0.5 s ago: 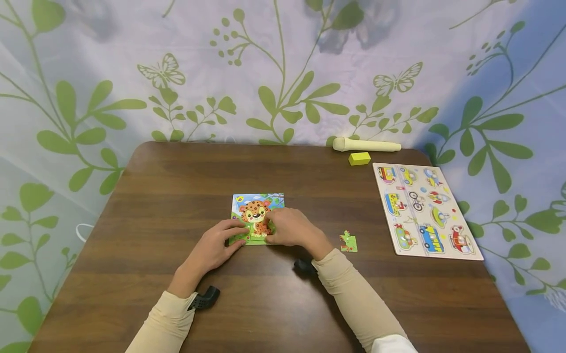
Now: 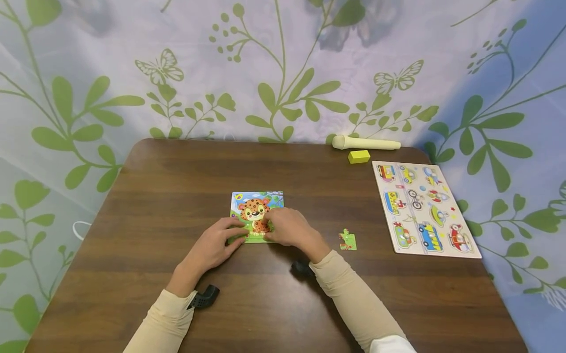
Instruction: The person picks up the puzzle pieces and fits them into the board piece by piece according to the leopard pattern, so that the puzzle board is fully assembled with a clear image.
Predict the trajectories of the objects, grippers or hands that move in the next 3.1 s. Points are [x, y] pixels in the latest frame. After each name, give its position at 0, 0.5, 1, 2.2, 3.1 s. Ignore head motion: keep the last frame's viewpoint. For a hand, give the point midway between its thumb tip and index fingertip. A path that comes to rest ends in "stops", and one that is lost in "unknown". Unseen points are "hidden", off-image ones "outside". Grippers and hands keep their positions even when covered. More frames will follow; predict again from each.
green jigsaw piece with leopard tail: [348, 240] [348, 241] [347, 241] [315, 234] [276, 229]
left hand: [250, 239] [252, 239] [252, 239] [254, 237] [272, 242]
right hand: [267, 233] [316, 229] [357, 245] [325, 240] [282, 233]

